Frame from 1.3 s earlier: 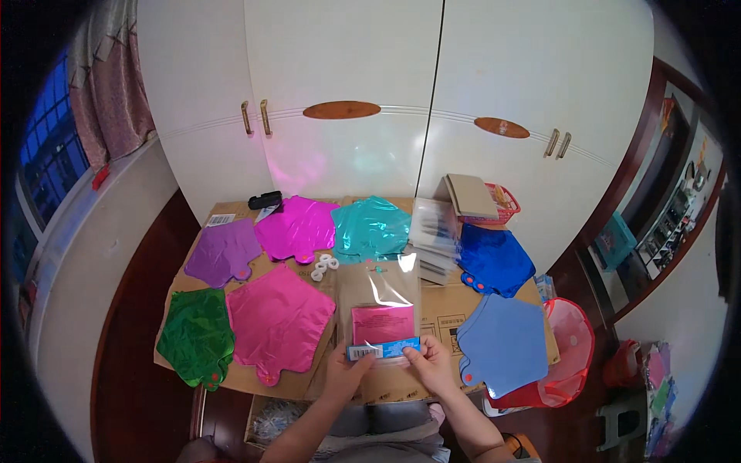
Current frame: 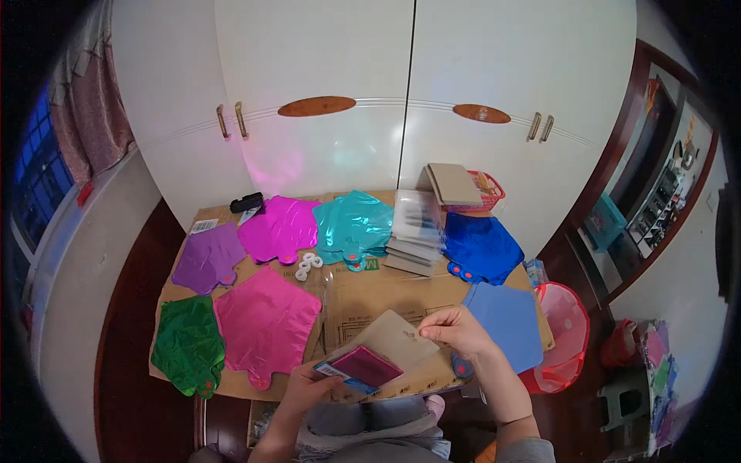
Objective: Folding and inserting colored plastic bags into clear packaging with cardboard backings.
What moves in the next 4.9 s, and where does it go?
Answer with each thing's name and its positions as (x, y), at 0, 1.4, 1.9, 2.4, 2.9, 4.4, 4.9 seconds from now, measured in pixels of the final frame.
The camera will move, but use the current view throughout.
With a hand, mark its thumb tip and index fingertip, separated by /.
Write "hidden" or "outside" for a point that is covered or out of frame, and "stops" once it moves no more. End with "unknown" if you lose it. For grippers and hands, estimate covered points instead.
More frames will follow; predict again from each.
clear package with cardboard backing and folded pink foil balloon: (376, 352) (376, 370) (359, 391) (371, 399) (368, 357) (368, 315) (369, 326)
left hand: (339, 380)/(342, 368) (335, 383)/(337, 362) (317, 381)/(318, 372) (322, 395)/(328, 381) (329, 377)/(328, 362) (388, 395)/(399, 376) outside
right hand: (421, 331)/(417, 330) (417, 362)/(406, 352) (410, 406)/(397, 402) (412, 411)/(398, 404) (406, 348)/(400, 337) (381, 295)/(378, 283) (446, 256)/(443, 254)

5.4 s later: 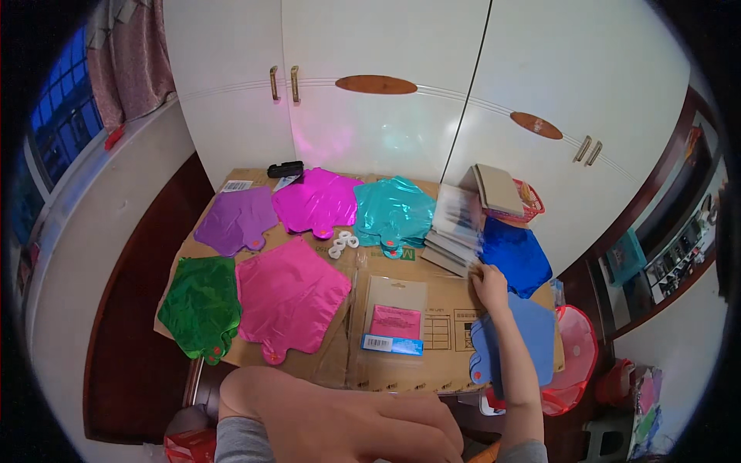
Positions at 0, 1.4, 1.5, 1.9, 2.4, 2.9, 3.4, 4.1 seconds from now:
thin clear plastic straw: hidden (413, 393) (403, 385) (408, 367) hidden hidden hidden hidden
left hand: outside (376, 348)/(376, 343) (376, 348)/(377, 344) (381, 357)/(383, 349) (383, 357)/(384, 353) (379, 358)/(382, 351) (404, 352)/(404, 320) (398, 369)/(400, 360)
right hand: (474, 274)/(478, 272) (422, 413)/(417, 406) (413, 411)/(410, 402) (403, 396)/(404, 383) (416, 364)/(418, 351) (413, 357)/(415, 347) (420, 354)/(411, 349) (427, 351)/(412, 342)

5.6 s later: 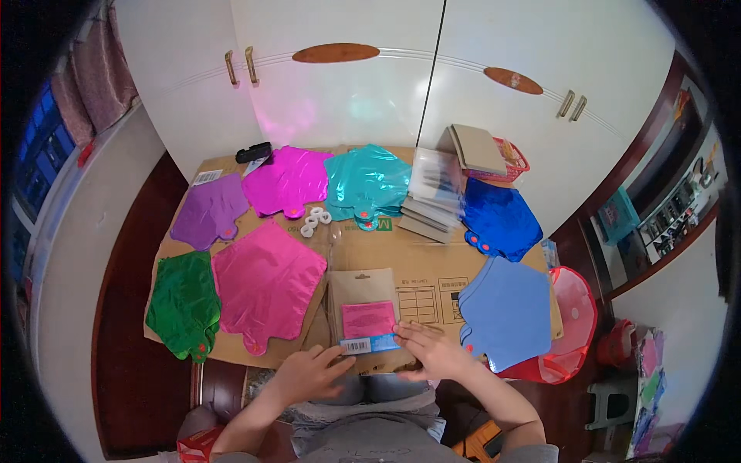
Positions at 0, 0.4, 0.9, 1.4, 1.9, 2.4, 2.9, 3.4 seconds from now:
clear package with cardboard backing and folded pink foil balloon: (366, 311) (368, 323) (369, 323) (378, 322) (604, 266) hidden hidden hidden
left hand: (334, 376)/(351, 361) (337, 372)/(339, 367) (342, 353)/(328, 344) (353, 353)/(349, 353) (331, 377)/(345, 371) (296, 400)/(296, 401) (265, 402)/(264, 406) (266, 402)/(259, 403)
right hand: (403, 368)/(401, 339) (401, 373)/(409, 361) (398, 354)/(407, 330) (403, 356)/(402, 353) (602, 300)/(605, 295) (558, 348)/(559, 349) (371, 364)/(357, 345) (239, 332)/(243, 325)

